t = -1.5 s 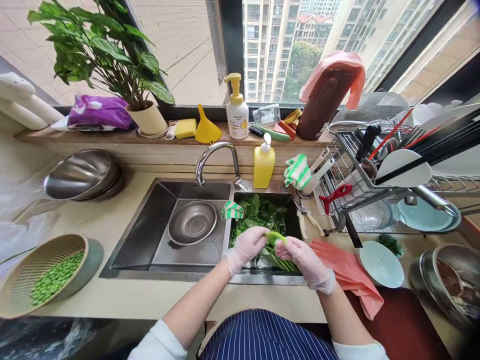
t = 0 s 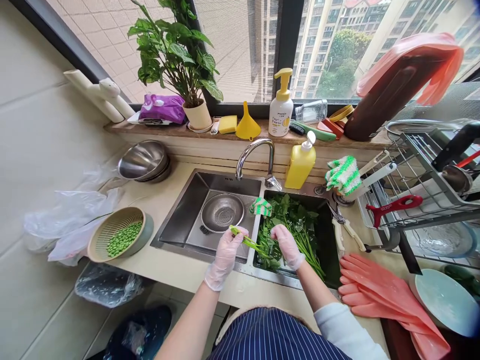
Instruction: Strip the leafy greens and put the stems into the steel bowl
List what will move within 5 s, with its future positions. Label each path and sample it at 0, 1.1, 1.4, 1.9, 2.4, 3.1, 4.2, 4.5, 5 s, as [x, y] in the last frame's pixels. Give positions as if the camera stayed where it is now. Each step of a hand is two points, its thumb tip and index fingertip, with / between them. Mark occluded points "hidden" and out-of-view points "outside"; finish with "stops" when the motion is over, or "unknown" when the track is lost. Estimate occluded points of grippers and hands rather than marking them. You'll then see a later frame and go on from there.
leafy green stalk: [247, 241] [245, 236] [244, 232] [251, 234] [244, 233] [240, 232] [240, 235] [238, 231] [239, 226]
left hand: [244, 233]/[245, 235] [246, 227]/[246, 230] [251, 229]/[247, 231] [260, 235]/[255, 237] [245, 229]/[242, 227] [237, 226]/[234, 224] [239, 228]/[236, 228] [238, 226]/[234, 225] [255, 238]/[252, 235]
right hand: [274, 229]/[271, 236] [263, 236]/[263, 244] [257, 244]/[260, 251] [266, 234]/[267, 240] [283, 226]/[280, 233] [274, 256]/[278, 263] [279, 237]/[279, 245] [269, 239]/[268, 247] [259, 251]/[260, 258]

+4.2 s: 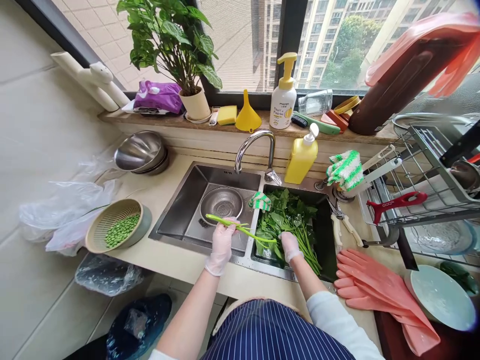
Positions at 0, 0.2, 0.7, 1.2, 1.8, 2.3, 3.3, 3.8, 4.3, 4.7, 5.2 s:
leafy green stalk: [239, 229] [237, 225] [238, 220] [230, 222] [229, 222] [235, 221] [202, 220] [213, 210] [209, 217] [224, 219] [225, 235]
bunch of green leaves: hidden hidden hidden hidden hidden hidden [252, 246] [242, 236] [232, 202] [227, 209] [227, 209]
left hand: [238, 223]/[235, 222] [236, 220]/[233, 219] [254, 233]/[251, 229] [252, 231]/[250, 230] [250, 229]/[247, 229] [251, 233]/[249, 236] [214, 227]/[213, 232] [217, 223]/[220, 224] [210, 233]/[213, 234] [216, 237]/[220, 238] [217, 241]/[215, 240]
right hand: [278, 232]/[277, 239] [267, 233]/[267, 242] [258, 245]/[258, 252] [264, 233]/[260, 240] [257, 239]/[256, 247] [248, 241]/[247, 243] [218, 234]/[217, 239] [228, 210]/[229, 214] [216, 188]/[222, 186] [278, 229]/[277, 227] [301, 253]/[304, 254]

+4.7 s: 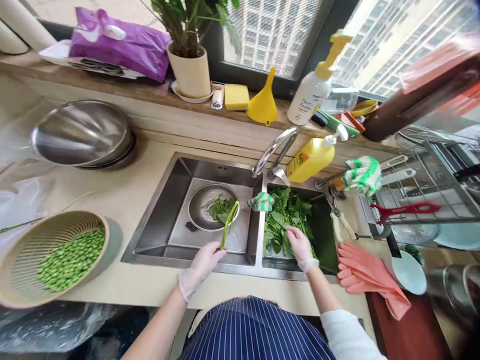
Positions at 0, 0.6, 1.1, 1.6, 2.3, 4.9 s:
leafy green stalk: [227, 226] [232, 244] [224, 249] stops
leafy green stalk: hidden hidden [310, 253] [274, 232] [269, 240] [228, 252]
left hand: [225, 250]/[227, 250] [222, 253]/[220, 252] [297, 247]/[299, 248] [283, 239]/[279, 238] [285, 238]/[278, 241] [213, 232]/[217, 231]
right hand: [288, 232]/[284, 229] [306, 251]/[308, 252] [311, 246]/[308, 248] [279, 242]/[272, 239] [277, 238]/[275, 245] unknown

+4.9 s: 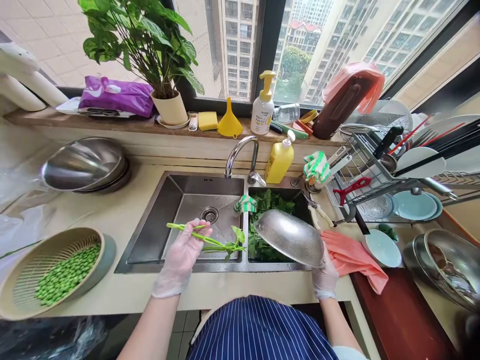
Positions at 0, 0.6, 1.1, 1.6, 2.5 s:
perforated steel colander: hidden [219, 216] [214, 225] stops
leafy green stalk: [206, 239] [148, 247] [194, 238] [254, 228] [268, 227]
left hand: [192, 223]/[196, 222] [126, 244]/[130, 238] [180, 230]/[182, 223] [261, 220]/[260, 218] [275, 223]/[272, 229]

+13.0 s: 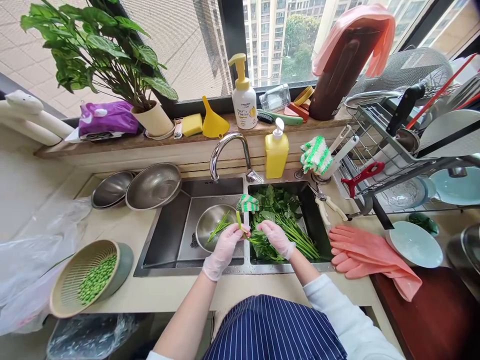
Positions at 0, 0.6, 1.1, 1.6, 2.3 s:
left hand: [246, 228]/[249, 229] [255, 233]/[256, 235] [246, 227]/[245, 227] [250, 231]/[248, 231] [251, 233]/[248, 236]
right hand: [261, 225]/[257, 231] [256, 233]/[258, 241] [260, 243]/[262, 249] [260, 231]/[258, 239] [258, 243]/[256, 249]

